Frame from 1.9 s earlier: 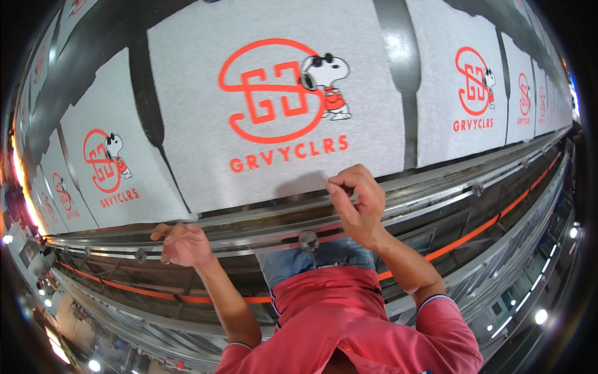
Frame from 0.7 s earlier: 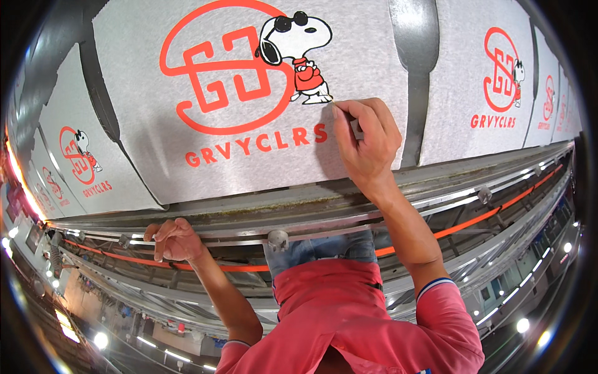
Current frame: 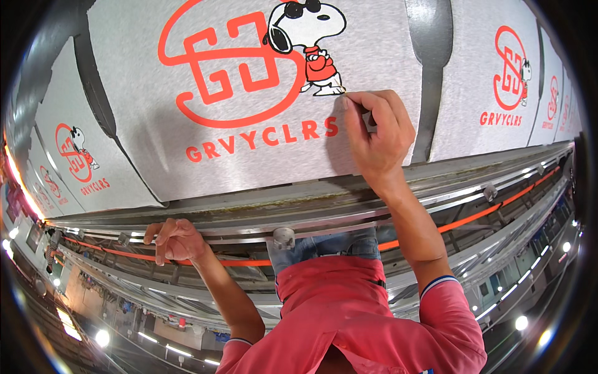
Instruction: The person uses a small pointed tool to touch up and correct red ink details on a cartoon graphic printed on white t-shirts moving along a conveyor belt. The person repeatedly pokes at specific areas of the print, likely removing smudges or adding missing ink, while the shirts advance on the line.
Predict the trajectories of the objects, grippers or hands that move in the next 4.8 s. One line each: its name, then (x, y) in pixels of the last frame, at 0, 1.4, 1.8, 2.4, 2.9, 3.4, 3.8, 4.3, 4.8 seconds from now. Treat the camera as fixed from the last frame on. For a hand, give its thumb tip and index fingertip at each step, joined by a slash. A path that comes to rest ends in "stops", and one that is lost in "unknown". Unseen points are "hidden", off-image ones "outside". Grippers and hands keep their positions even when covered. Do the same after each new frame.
thin wooden toothpick: (341, 92) (378, 212) (435, 224) (464, 230) (503, 197) (516, 168) (531, 149) (553, 150) hidden
left hand: (155, 252)/(146, 242) (193, 200)/(185, 175) (481, 251)/(488, 240) (517, 239)/(518, 237) (543, 196)/(542, 194) (549, 174)/(551, 165) (556, 172)/(558, 162) (563, 166)/(561, 153) unknown
right hand: (351, 102)/(357, 99) (389, 218)/(391, 210) (463, 242)/(461, 241) (465, 233)/(463, 233) (504, 201)/(502, 202) (522, 171)/(519, 169) (533, 155)/(530, 153) (553, 155)/(552, 155) unknown

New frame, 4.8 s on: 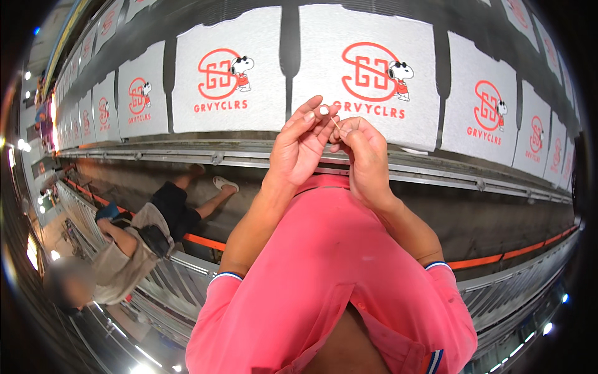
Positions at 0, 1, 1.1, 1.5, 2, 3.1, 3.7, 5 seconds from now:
thin wooden toothpick: (335, 122) (279, 146) (279, 131) (257, 91) (258, 90) (263, 82) (396, 114) (404, 99)
left hand: (311, 116)/(320, 99) (220, 158)/(221, 144) (219, 155)/(221, 141) (221, 156)/(218, 143) (219, 152)/(216, 144) (216, 156)/(214, 145) (269, 164)/(267, 154) (306, 160)/(303, 151)
right hand: (347, 133)/(340, 135) (285, 150)/(286, 153) (285, 132)/(286, 134) (263, 92)/(263, 91) (263, 91)/(262, 90) (266, 87)/(265, 86) (398, 119)/(398, 116) (410, 103)/(411, 101)

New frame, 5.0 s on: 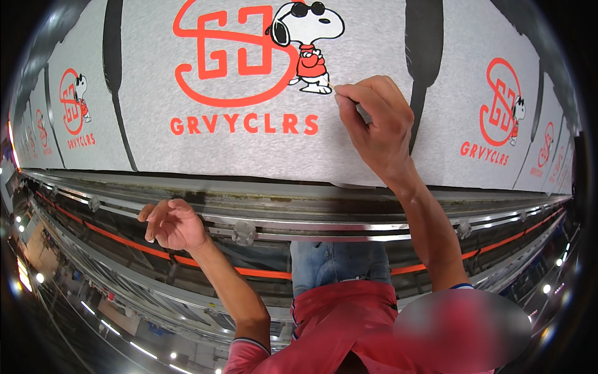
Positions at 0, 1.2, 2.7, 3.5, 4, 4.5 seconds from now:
thin wooden toothpick: (332, 89) (343, 86) (505, 137) stops
left hand: (150, 231)/(141, 219) (141, 227)/(134, 217) (414, 245)/(413, 234) (416, 247)/(416, 247) stops
right hand: (347, 96)/(347, 94) (352, 98)/(355, 88) (505, 144)/(509, 143) stops

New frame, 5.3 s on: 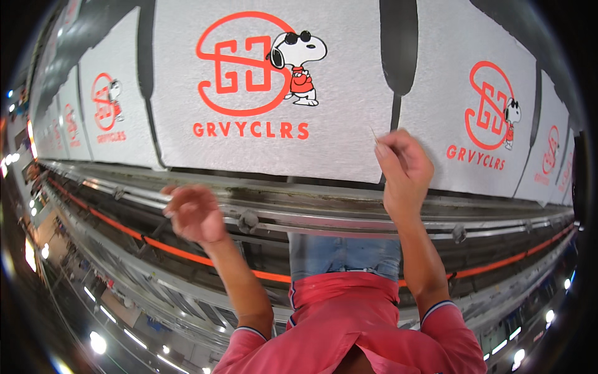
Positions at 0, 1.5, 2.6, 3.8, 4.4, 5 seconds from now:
thin wooden toothpick: (373, 134) (498, 173) (502, 146) (502, 148) (537, 179) (546, 170)
left hand: (179, 214)/(166, 189) (455, 165)/(454, 140) (369, 227)/(375, 218) (365, 232)/(371, 221) (483, 256)/(486, 254) (504, 230)/(506, 221)
right hand: (381, 148)/(382, 143) (500, 180)/(501, 174) (503, 153)/(507, 153) (505, 154)/(508, 153) (536, 185)/(537, 182) (545, 175)/(548, 174)

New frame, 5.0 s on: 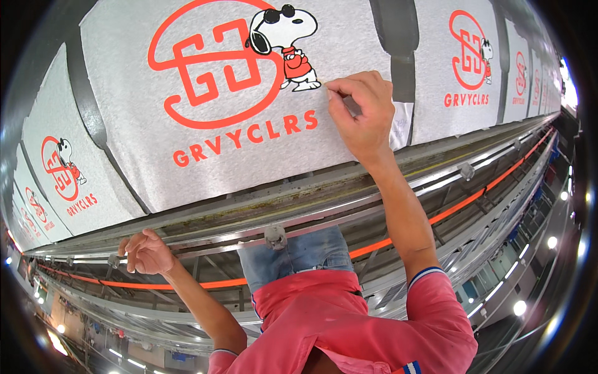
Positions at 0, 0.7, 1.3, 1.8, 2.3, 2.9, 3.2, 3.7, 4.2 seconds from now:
thin wooden toothpick: (323, 85) (321, 83) (318, 82) (355, 73) (472, 141) (501, 120) (500, 117) (499, 126) (480, 81)
left hand: (131, 263)/(121, 254) (130, 263)/(121, 256) (130, 263)/(120, 257) (132, 263)/(120, 258) (411, 149)/(411, 126) (491, 111)/(487, 98) (492, 110)/(488, 98) (470, 115)/(464, 95) (410, 204)/(405, 189)
right hand: (335, 94)/(335, 89) (333, 93)/(333, 89) (331, 92)/(330, 87) (361, 89)/(363, 80) (474, 145)/(478, 141) (504, 128)/(504, 124) (504, 126)/(503, 121) (500, 125)/(501, 122) (483, 87)/(486, 86)

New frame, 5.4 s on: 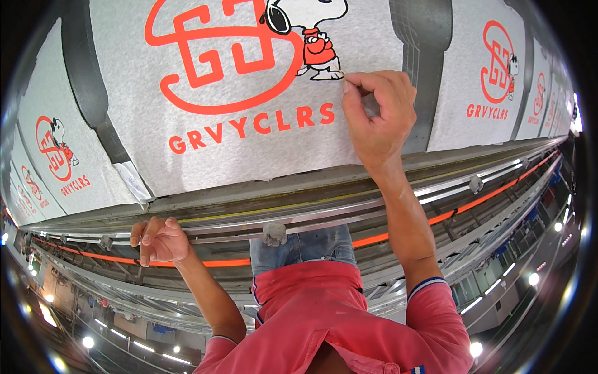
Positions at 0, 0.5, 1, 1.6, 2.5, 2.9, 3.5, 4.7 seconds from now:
thin wooden toothpick: hidden (341, 75) (341, 74) (444, 108) (520, 138) (516, 139) (500, 96) (500, 96)
left hand: (141, 254)/(132, 243) (139, 256)/(133, 244) (139, 258)/(131, 245) (160, 245)/(144, 236) (513, 130)/(512, 117) (504, 129)/(503, 113) (409, 215)/(403, 201) (406, 218)/(407, 204)

